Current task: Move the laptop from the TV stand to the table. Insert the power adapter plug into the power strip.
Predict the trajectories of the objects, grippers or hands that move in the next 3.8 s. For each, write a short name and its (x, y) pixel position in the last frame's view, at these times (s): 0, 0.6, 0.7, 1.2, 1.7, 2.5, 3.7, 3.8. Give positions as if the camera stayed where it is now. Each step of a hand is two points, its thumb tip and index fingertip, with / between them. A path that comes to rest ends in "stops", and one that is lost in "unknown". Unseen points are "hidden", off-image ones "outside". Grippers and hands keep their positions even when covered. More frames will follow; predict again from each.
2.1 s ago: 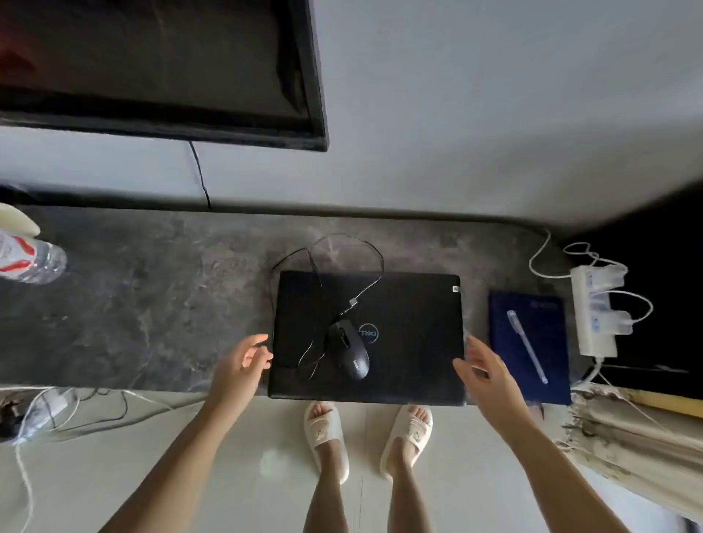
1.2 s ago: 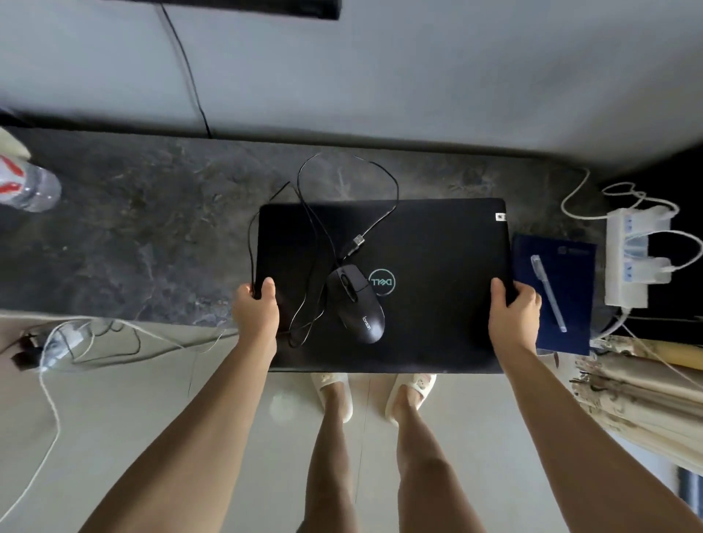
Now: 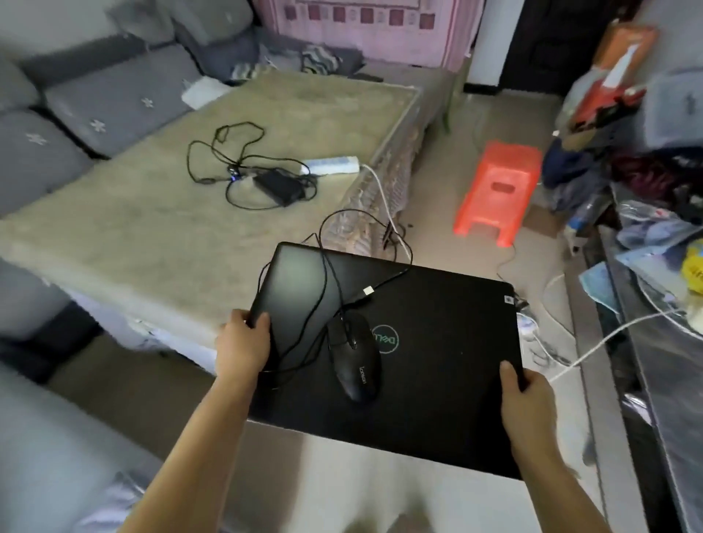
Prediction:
black Dell laptop: (384, 354) (234, 273) (213, 270) (171, 268) (187, 282) (153, 275) stops
black wired mouse: (355, 355) (183, 265) (158, 259) (102, 237) (115, 246) hidden hidden hidden
black mains plug with cord: (235, 170) (235, 170) (235, 170) (235, 170) (235, 170) (235, 170) (320, 154) (327, 154)
thin mouse cable with USB plug: (364, 293) (168, 213) (145, 210) (106, 197) (119, 207) (127, 194) hidden hidden
left hand: (261, 311)/(250, 317) (88, 250)/(83, 264) (71, 244)/(65, 257) (53, 204)/(49, 207) (70, 217)/(63, 217) (266, 181)/(271, 179) (318, 160)/(322, 154) (321, 159)/(325, 154)
right hand: (503, 359)/(500, 369) (282, 224)/(286, 234) (255, 222)/(255, 231) (179, 237)/(180, 248) (181, 245)/(196, 256) (300, 151)/(303, 156) (318, 151)/(317, 148) (328, 149)/(324, 149)

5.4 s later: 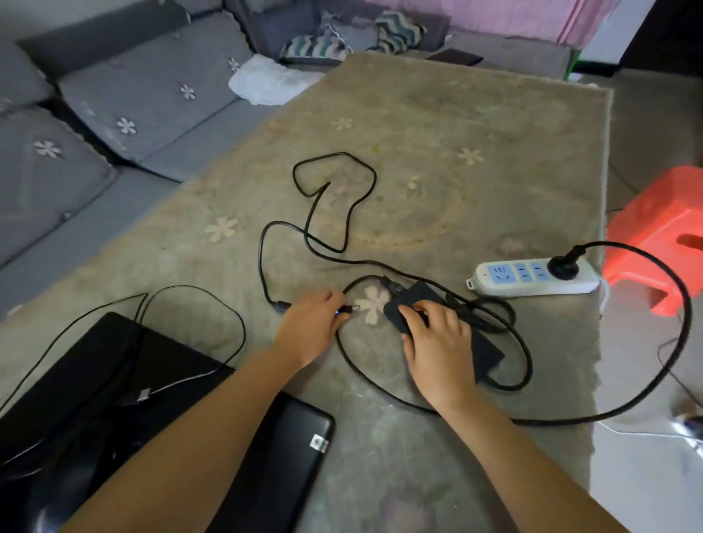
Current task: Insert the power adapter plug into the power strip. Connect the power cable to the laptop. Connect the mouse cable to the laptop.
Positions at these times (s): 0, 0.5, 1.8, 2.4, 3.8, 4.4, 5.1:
black Dell laptop: (143, 440) (143, 440) (128, 468) (117, 457) (158, 465) stops
black wired mouse: (60, 495) (60, 495) (60, 495) (60, 495) (108, 456) outside outside
charging cable with blue-lit connector: (338, 311) (131, 247) (73, 327) (69, 307) (118, 304) stops
thin mouse cable with USB plug: (137, 397) (137, 397) (137, 397) (137, 397) (137, 397) (216, 323) (323, 483)
left hand: (344, 310)/(340, 304) (123, 252)/(131, 249) (77, 328)/(79, 327) (66, 308)/(80, 309) (25, 475)/(75, 423) (169, 381)/(164, 376) (216, 437)/(213, 463)
right hand: (408, 346)/(408, 318) (254, 310)/(266, 293) (125, 291)/(146, 317) (137, 276)/(131, 308) (42, 484)/(124, 432) outside (289, 464)/(313, 420)

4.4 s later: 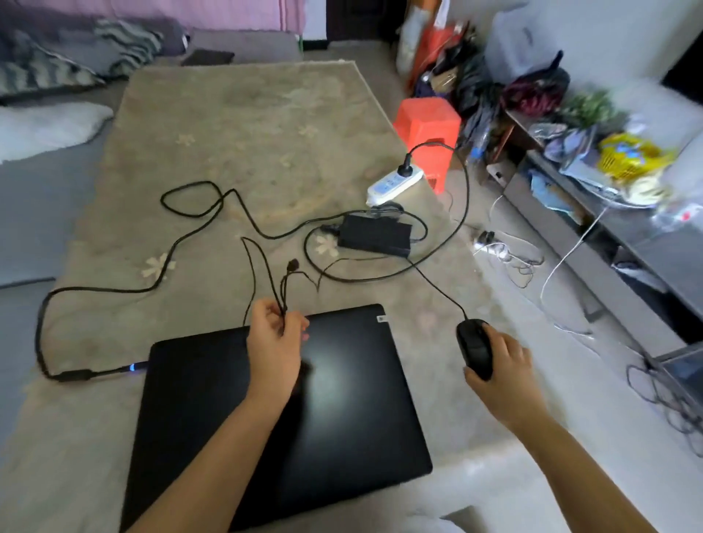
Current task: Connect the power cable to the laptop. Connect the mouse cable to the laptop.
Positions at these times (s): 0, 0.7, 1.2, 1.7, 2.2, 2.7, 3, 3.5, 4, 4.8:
black Dell laptop: (280, 412) (280, 412) (280, 412) (280, 412) (280, 412) (280, 412) (280, 412) (266, 412) (259, 409) (275, 409)
black wired mouse: (476, 347) (523, 376) stops
thin mouse cable with USB plug: (291, 269) (413, 282) (395, 290) (312, 322) (172, 365) outside (106, 459) (83, 437) (71, 433) (72, 445)
left hand: (294, 312)/(292, 308) (361, 288)/(379, 281) (317, 269)/(314, 228) (199, 276)/(209, 271) (180, 303)/(213, 293) (0, 389)/(24, 399) (109, 451)/(94, 480) (90, 431)/(87, 454) (66, 431)/(77, 456) (75, 434)/(79, 464)
right hand: (466, 370)/(483, 327) (391, 286)/(382, 269) (377, 290)/(373, 306) (313, 319)/(299, 339) (172, 372)/(164, 367) (2, 403)/outside (168, 470)/(144, 471) (87, 514)/(134, 477) outside/(156, 474) (137, 503)/(148, 475)

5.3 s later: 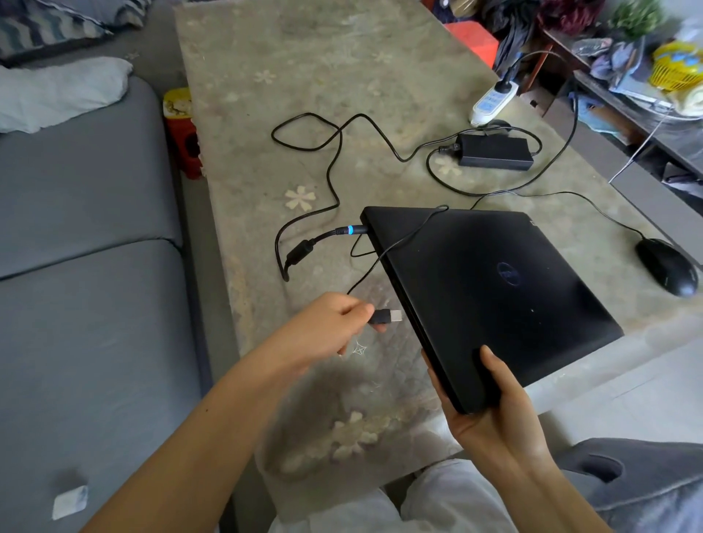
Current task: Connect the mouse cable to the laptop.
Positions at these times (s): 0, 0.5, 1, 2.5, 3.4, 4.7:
black Dell laptop: (494, 291) (495, 291) (487, 301) (473, 317) (452, 322) outside
thin mouse cable with USB plug: (384, 316) (390, 310) (368, 333) (351, 360) hidden hidden
left hand: (372, 300)/(388, 325) (384, 309)/(394, 299) (371, 329)/(370, 323) (322, 213)/(318, 215) (351, 332)/(330, 340) outside
right hand: (485, 353)/(450, 333) (484, 354)/(450, 333) (434, 360)/(414, 356) (439, 183)/(437, 182) (544, 292)/(539, 289) outside

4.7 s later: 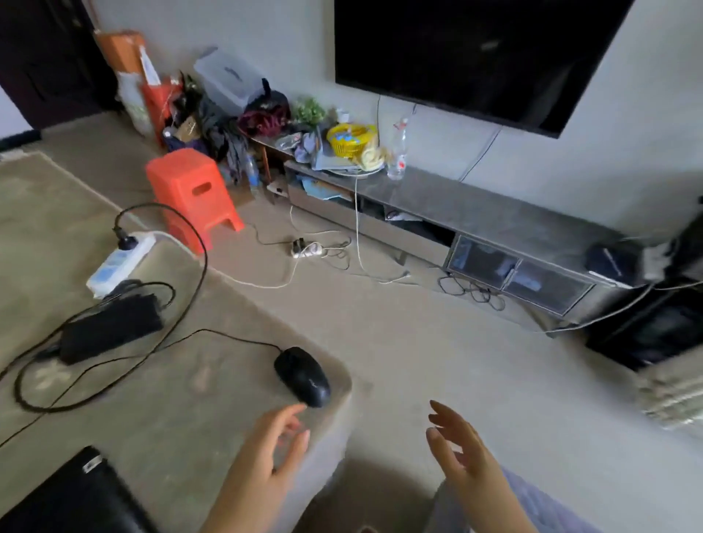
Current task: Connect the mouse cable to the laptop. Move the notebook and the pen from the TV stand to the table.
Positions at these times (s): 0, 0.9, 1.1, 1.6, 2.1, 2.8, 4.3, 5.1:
dark blue notebook: (613, 263) (613, 263) (613, 263) (613, 263) (613, 263) (613, 261) (591, 241) (385, 357)
white pen: (611, 259) (611, 259) (611, 259) (611, 259) (611, 259) (631, 264) (592, 218) (386, 302)
left hand: (312, 440)/(315, 406) (520, 224)/(518, 220) (544, 192)/(550, 186) (640, 170)/(633, 171) (630, 196)/(628, 197) (595, 252)/(592, 254) (593, 251)/(574, 241) (382, 385)/(351, 389)
right hand: (425, 433)/(421, 406) (602, 233)/(596, 233) (609, 220)/(618, 207) (692, 204)/(696, 194) (687, 203)/(686, 203) (632, 263)/(632, 265) (579, 220)/(569, 222) (381, 313)/(382, 317)

